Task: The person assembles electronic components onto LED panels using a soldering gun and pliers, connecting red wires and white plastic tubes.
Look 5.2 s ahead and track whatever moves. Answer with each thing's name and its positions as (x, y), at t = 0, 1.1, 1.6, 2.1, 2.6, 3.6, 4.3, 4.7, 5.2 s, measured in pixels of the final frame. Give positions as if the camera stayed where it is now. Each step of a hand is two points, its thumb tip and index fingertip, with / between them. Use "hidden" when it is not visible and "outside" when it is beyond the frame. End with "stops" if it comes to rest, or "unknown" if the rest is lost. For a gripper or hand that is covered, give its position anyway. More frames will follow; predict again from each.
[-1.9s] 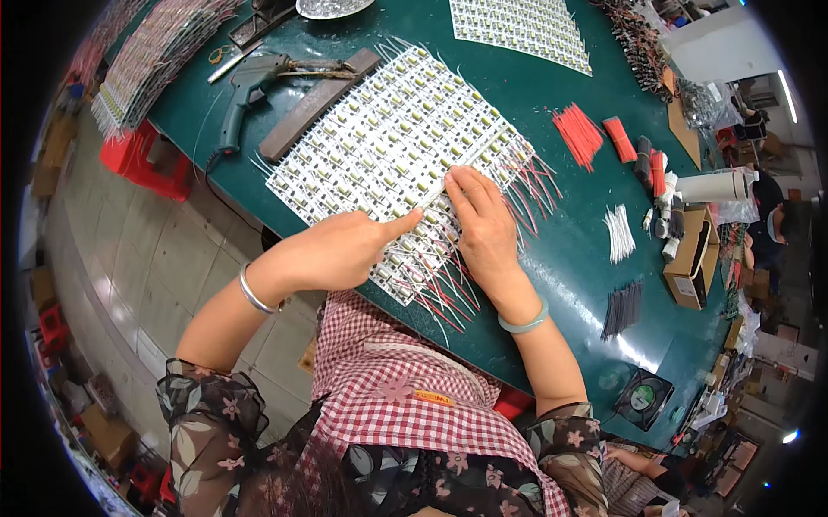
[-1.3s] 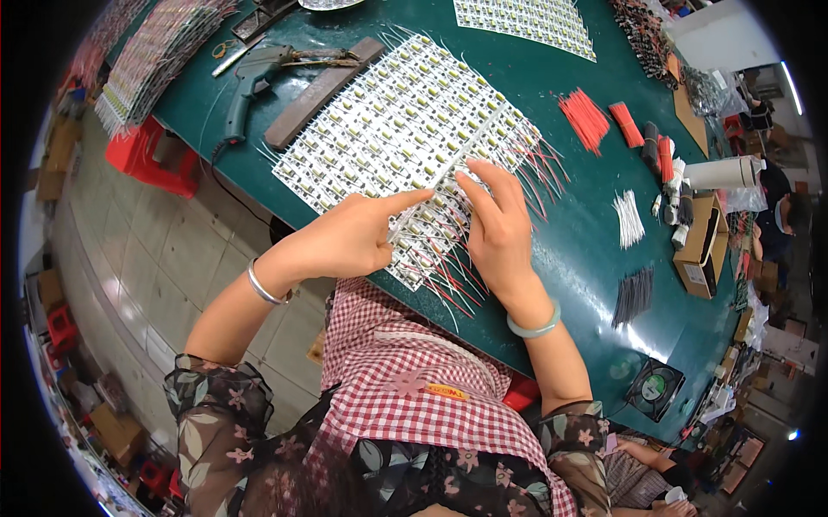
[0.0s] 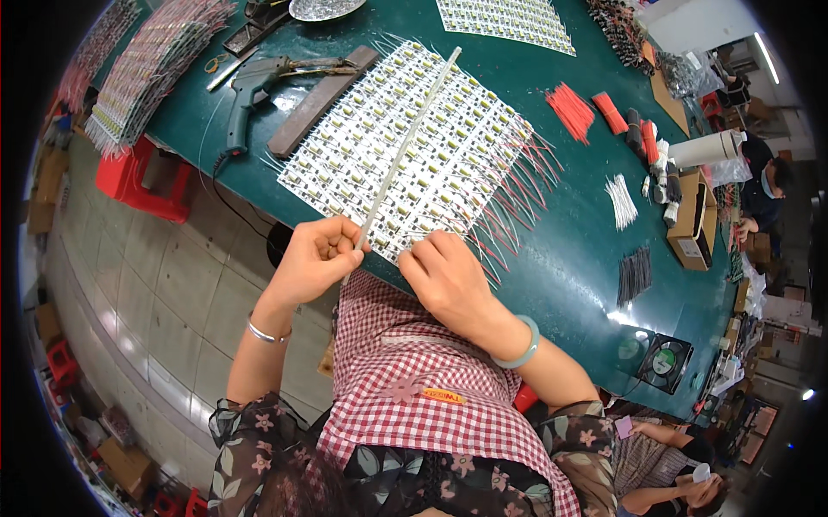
long thin white plastic strip: (406, 142) (435, 182) (442, 175) (441, 174) (458, 147) (398, 93) (254, 49) (256, 44) (290, 54)
left hand: (358, 256)/(363, 248) (371, 286)/(369, 287) (375, 290)/(366, 300) (371, 289)/(361, 298) (405, 221)/(398, 220) (360, 186)/(350, 190) (199, 80)/(196, 87) (214, 72)/(217, 71) (236, 91)/(229, 79)
right hand: (412, 276)/(408, 261) (419, 270)/(406, 236) (418, 280)/(407, 243) (413, 281)/(403, 244) (500, 145)/(505, 111) (473, 147)/(496, 114) (455, 149)/(475, 109) (407, 192)/(420, 138) (407, 197)/(423, 139)

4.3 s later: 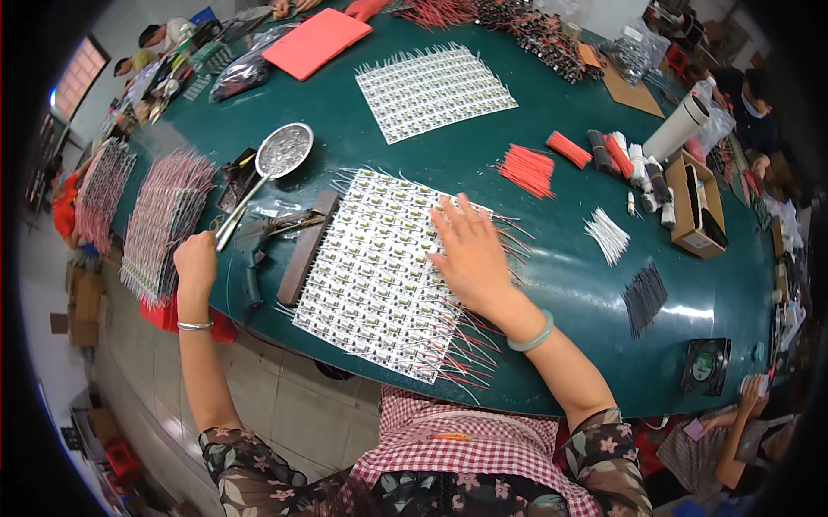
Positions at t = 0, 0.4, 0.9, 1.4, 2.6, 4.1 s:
long thin white plastic strip: (243, 204) (243, 201) (273, 203) stops
left hand: (208, 241)/(208, 246) (217, 233)/(220, 231) (241, 247)/(232, 236) (236, 270)/(231, 264) (291, 243)/(286, 234) (124, 345)/(120, 338)
right hand: (429, 256)/(435, 212) (399, 306)/(396, 257) (400, 311)/(398, 257) (389, 306)/(389, 256) (426, 317)/(444, 291) (542, 193)/(540, 181)

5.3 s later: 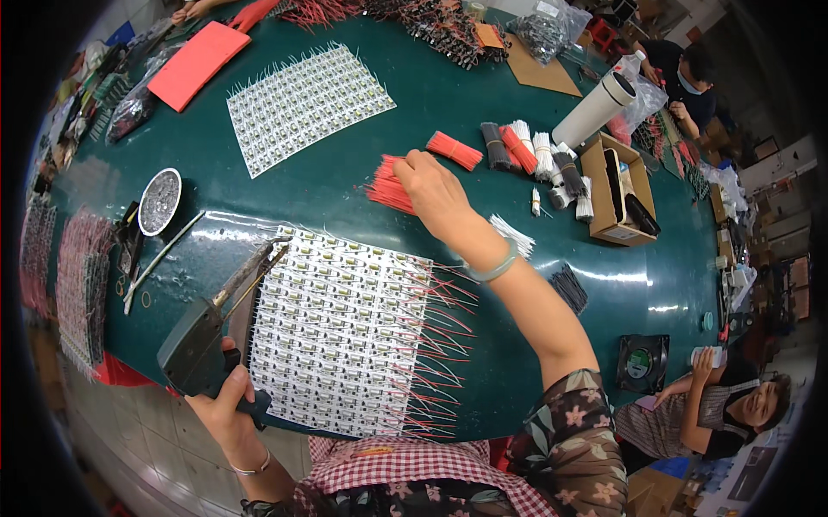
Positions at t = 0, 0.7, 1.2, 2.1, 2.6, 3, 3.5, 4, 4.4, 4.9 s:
dark green soldering gun: (201, 343) (229, 341) (288, 328) (330, 317) (325, 317) (331, 316) (334, 316) (324, 320) (327, 318) (336, 316)
small bunch of red wires: hidden (400, 213) (387, 258) stops
left hand: (237, 370)/(201, 332) (270, 372)/(238, 330) (316, 358)/(288, 325) (338, 340)/(331, 328) stops
right hand: (410, 184)/(402, 173) (414, 240)/(404, 230) (402, 270)/(395, 258) stops

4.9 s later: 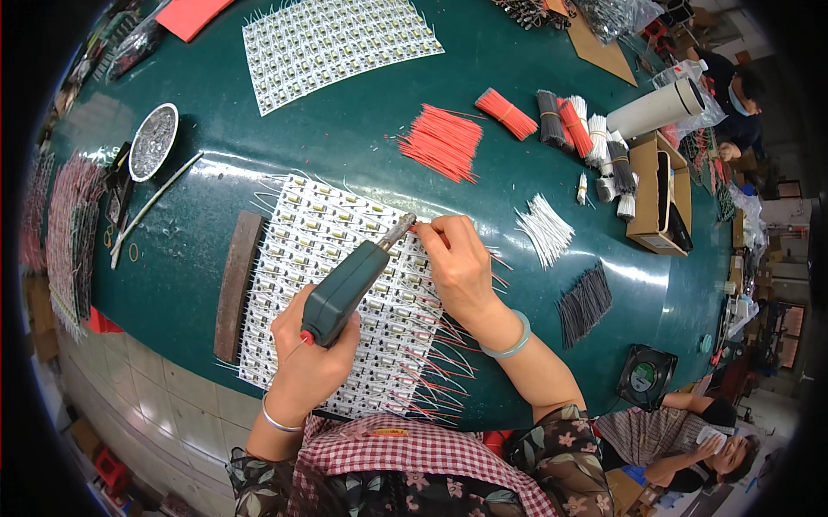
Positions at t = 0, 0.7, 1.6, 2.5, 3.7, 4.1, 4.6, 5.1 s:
dark green soldering gun: (348, 287) (334, 291) (162, 268) (219, 283) (330, 293) (336, 291) (344, 290) (319, 298)
left hand: (351, 317)/(341, 304) (346, 319)/(336, 303) (191, 289)/(173, 267) (261, 313)/(235, 285) (345, 320)/(338, 308) (346, 321)/(339, 305) (349, 318)/(340, 307) (339, 323)/(332, 310)

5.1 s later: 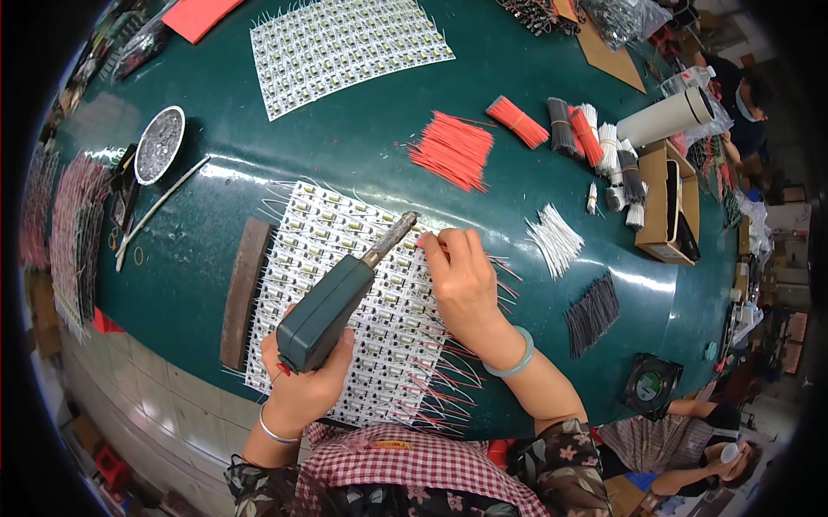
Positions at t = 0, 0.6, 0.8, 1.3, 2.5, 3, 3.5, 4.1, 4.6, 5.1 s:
dark green soldering gun: (327, 308) (326, 315) (332, 319) (344, 319) (324, 334) (337, 334) (332, 335) (337, 333) (189, 346) hidden
small bunch of red wires: (422, 242) (423, 253) (419, 257) (418, 257) (415, 272) (412, 272) (412, 272) (412, 271) (413, 272) (439, 272)
left hand: (347, 333)/(340, 320) (345, 342)/(338, 334) (349, 345)/(341, 331) (352, 346)/(343, 335) (343, 361)/(335, 351) (346, 362)/(338, 345) (346, 362)/(339, 350) (347, 359)/(340, 345) (227, 352)/(200, 333) (157, 300)/(151, 299)
right hand: (440, 260)/(430, 236) (442, 270)/(431, 247) (439, 272)/(428, 250) (435, 274)/(431, 253) (433, 287)/(427, 268) (430, 287)/(423, 268) (427, 290)/(424, 269) (428, 289)/(425, 268) (427, 287)/(424, 272) (392, 278)/(398, 272)

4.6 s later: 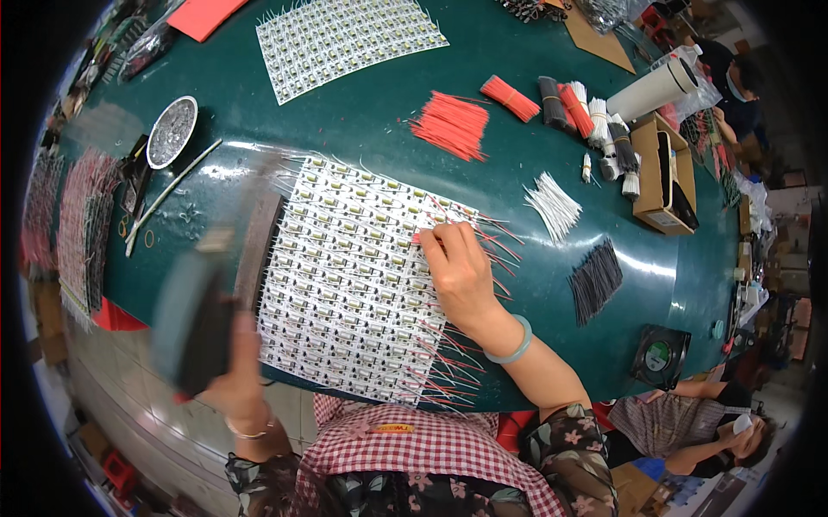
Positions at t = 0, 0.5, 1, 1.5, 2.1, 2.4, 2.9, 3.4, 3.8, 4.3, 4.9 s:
dark green soldering gun: (197, 310) hidden hidden hidden hidden hidden hidden (218, 302) (276, 285) (301, 323) (304, 314)
small bunch of red wires: (418, 238) (443, 237) (467, 236) (504, 260) (487, 263) (478, 265) (511, 273) (481, 259) (454, 247) (462, 240) (446, 251)
left hand: (235, 317)/(208, 297) (165, 276)/(160, 277) (174, 287)/(167, 274) (211, 306)/(212, 301) (202, 300)/(196, 269) (196, 298)/(181, 273) (210, 291)/(204, 273) (253, 327)/(237, 305) (319, 320)/(302, 290) (338, 351)/(317, 330) (334, 342)/(316, 310)
right hand: (431, 253)/(428, 236) (397, 247)/(403, 241) (462, 261)/(461, 248) (505, 269)/(504, 258) (489, 274)/(489, 263) (483, 272)/(485, 260) (512, 284)/(513, 277) (532, 292)/(531, 287) (471, 266)/(458, 256) (480, 252)/(469, 237) (459, 264)/(454, 250)

